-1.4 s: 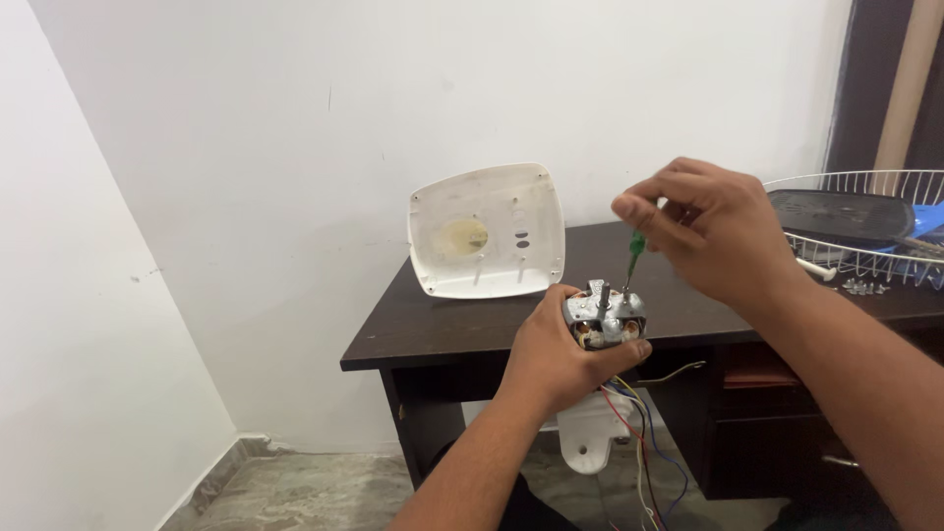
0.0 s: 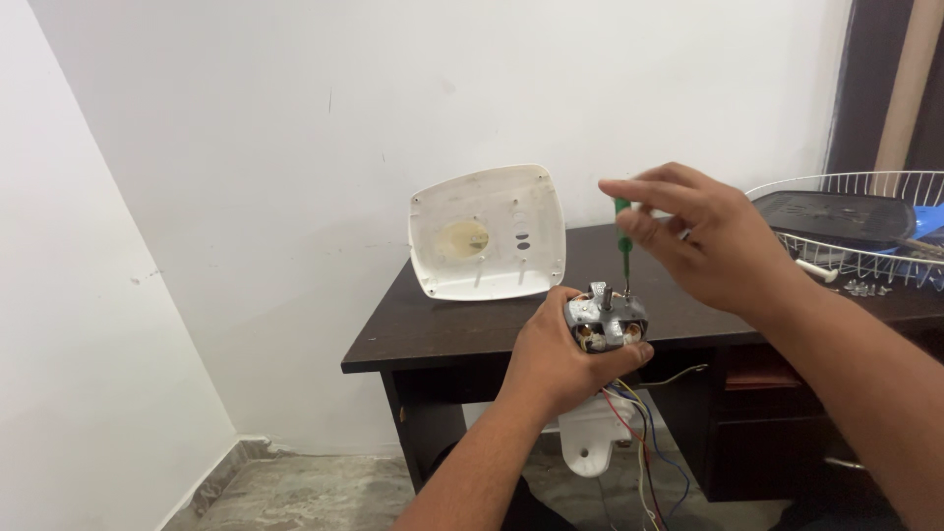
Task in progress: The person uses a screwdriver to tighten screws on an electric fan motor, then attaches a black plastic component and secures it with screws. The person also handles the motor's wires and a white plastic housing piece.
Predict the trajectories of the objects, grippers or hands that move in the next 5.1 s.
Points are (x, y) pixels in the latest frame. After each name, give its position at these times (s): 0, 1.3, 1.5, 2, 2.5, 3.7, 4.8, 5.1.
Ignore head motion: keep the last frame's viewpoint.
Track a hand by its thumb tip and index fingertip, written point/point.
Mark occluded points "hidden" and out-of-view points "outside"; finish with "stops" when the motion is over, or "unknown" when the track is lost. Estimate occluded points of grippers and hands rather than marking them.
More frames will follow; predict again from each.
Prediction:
right hand: (616, 220)/(594, 192) (631, 228)/(624, 200) (615, 224)/(597, 213) (630, 219)/(596, 196) (653, 217)/(623, 208) (617, 234)/(616, 213) (626, 234)/(612, 212) (622, 244)/(618, 226)

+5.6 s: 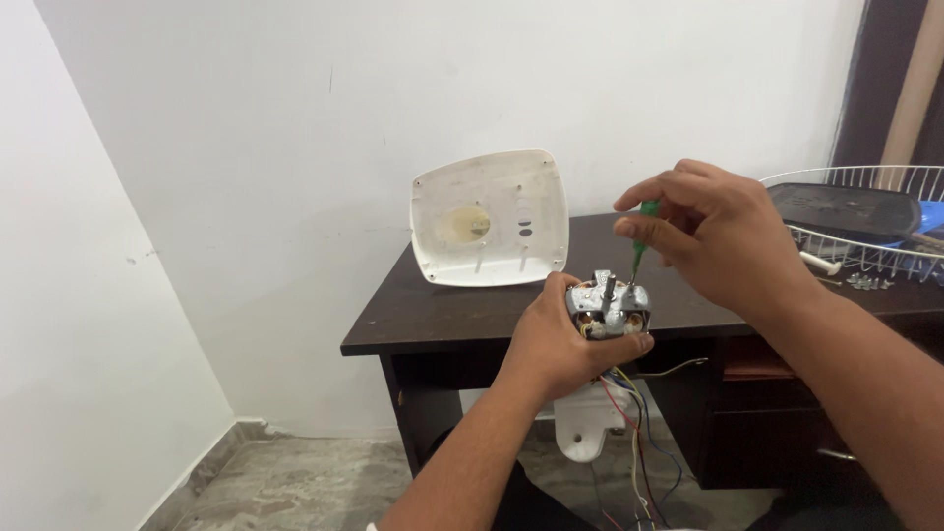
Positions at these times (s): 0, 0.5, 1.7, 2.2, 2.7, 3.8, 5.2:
green-handled screwdriver: (642, 242) (642, 237) (641, 234) (644, 233) (638, 238) (625, 238) (668, 221)
right hand: (618, 232)/(621, 212) (636, 237)/(644, 211) (636, 215)/(639, 189) (638, 216)/(643, 190) (627, 220)/(625, 202) (618, 222)/(619, 201) (663, 214)/(655, 197)

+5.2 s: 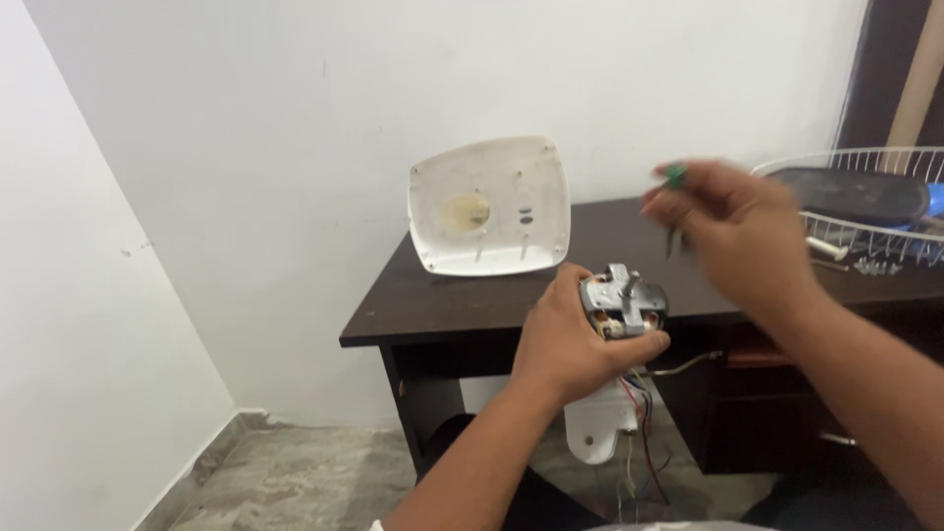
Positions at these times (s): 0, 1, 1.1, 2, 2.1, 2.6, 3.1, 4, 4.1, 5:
metal fan motor with white bracket and wires: (622, 307) (613, 370) (620, 385) (630, 418) (631, 416) (634, 410) (617, 391) (607, 408) (612, 409) (610, 435)
green-handled screwdriver: (673, 209) (671, 278) stops
left hand: (663, 342)/(596, 292) (648, 359)/(630, 357) (630, 366)/(612, 371) (650, 439)/(613, 411) (657, 441)/(627, 418) (666, 434)/(658, 443) (644, 405)/(646, 401) (633, 430)/(626, 412) (634, 437)/(631, 412) (647, 481)/(635, 446)
right hand: (666, 203)/(657, 186) (698, 359)/(687, 354) (688, 371)/(666, 383) (674, 416)/(665, 437) (673, 415)/(658, 434) (677, 415)/(661, 391) (741, 360)/(701, 359) (714, 347)/(715, 338) (711, 350)/(712, 342) (632, 445)/(628, 421)

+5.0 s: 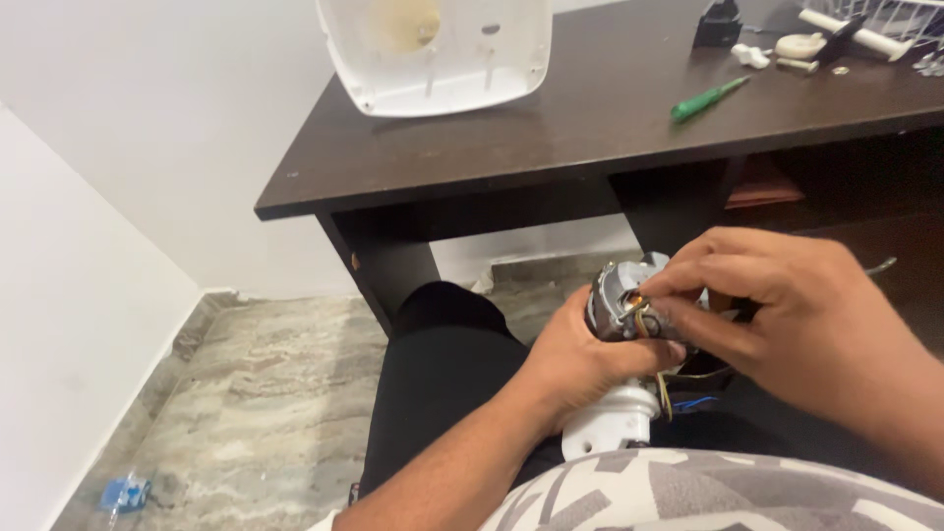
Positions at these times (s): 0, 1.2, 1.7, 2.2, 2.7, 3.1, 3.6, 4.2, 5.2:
left hand: (676, 356)/(661, 316) (672, 358)/(634, 289) (673, 355)/(631, 288) (674, 354)/(630, 289) (684, 356)/(651, 297) (676, 355)/(629, 285) (681, 356)/(630, 281) (680, 355)/(636, 286) (686, 361)/(659, 308)
right hand: (660, 316)/(655, 288) (640, 326)/(658, 297) (640, 324)/(677, 315) (650, 331)/(649, 306) (635, 326)/(654, 311) (642, 323)/(641, 309) (638, 323)/(652, 311) (647, 328)/(660, 310) (635, 325)/(658, 311)

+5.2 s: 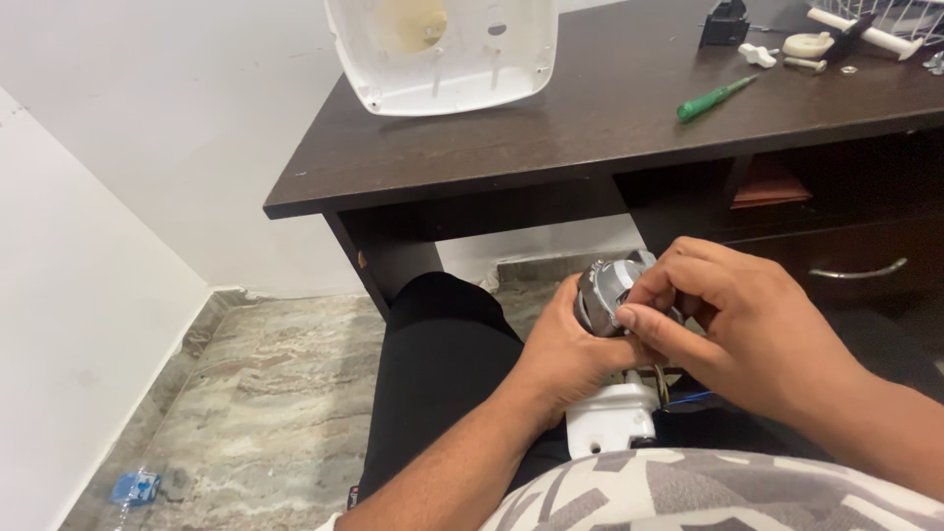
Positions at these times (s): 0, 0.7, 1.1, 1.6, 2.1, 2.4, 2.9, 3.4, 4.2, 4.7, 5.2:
left hand: (672, 357)/(647, 306) (666, 356)/(625, 294) (677, 370)/(652, 330) (665, 357)/(633, 291) (667, 365)/(631, 293) (669, 361)/(647, 294) (668, 366)/(638, 294) (670, 369)/(636, 292) (671, 371)/(632, 287) (672, 374)/(666, 319) (672, 373)/(643, 296)
right hand: (623, 323)/(646, 309) (624, 327)/(657, 319) (635, 326)/(655, 319) (639, 329)/(646, 313) (642, 329)/(654, 320) (648, 332)/(643, 319) (641, 334)/(659, 323) (642, 337)/(664, 322) (648, 341)/(658, 320) (655, 340)/(647, 326) (648, 334)/(667, 328)

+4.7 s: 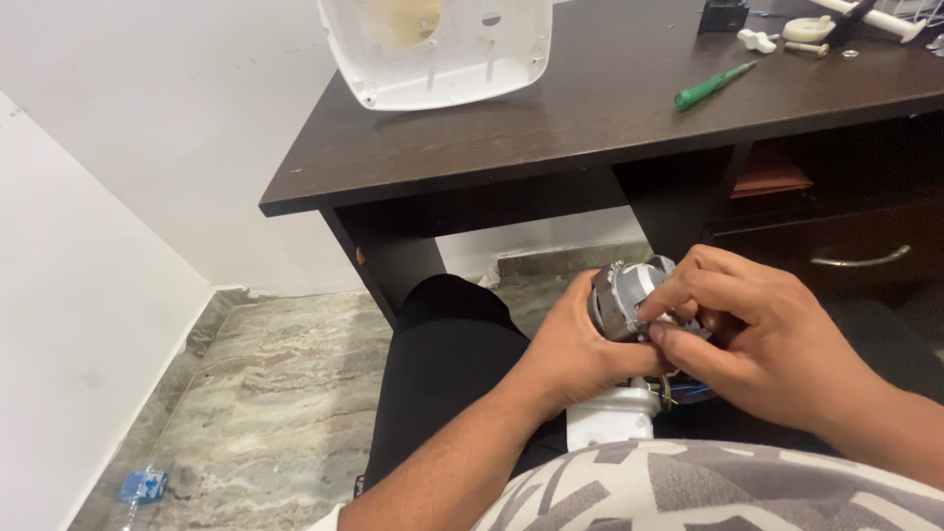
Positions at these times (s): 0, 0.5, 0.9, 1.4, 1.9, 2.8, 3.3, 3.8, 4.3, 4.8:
metal fan motor with white bracket and wires: (634, 304) (635, 304) (631, 301) (637, 146) outside (586, 55) (577, 11) (588, 1) (573, 23) (630, 47)
green-handled screwdriver: (711, 87) (711, 87) (711, 87) (711, 87) (711, 87) (711, 87) (725, 67) outside hidden hidden
left hand: (673, 369)/(667, 313) (673, 368)/(643, 290) (676, 367)/(656, 300) (710, 203)/(619, 143) outside (602, 125)/(571, 10) (633, 66)/outside (653, 36)/outside (642, 60)/outside (677, 101)/outside
right hand: (655, 334)/(647, 321) (648, 329)/(668, 322) (642, 327)/(656, 309) (713, 238)/(832, 77) (612, 47)/(654, 30) (630, 71)/(599, 1) (735, 85)/(706, 63) outside outside outside

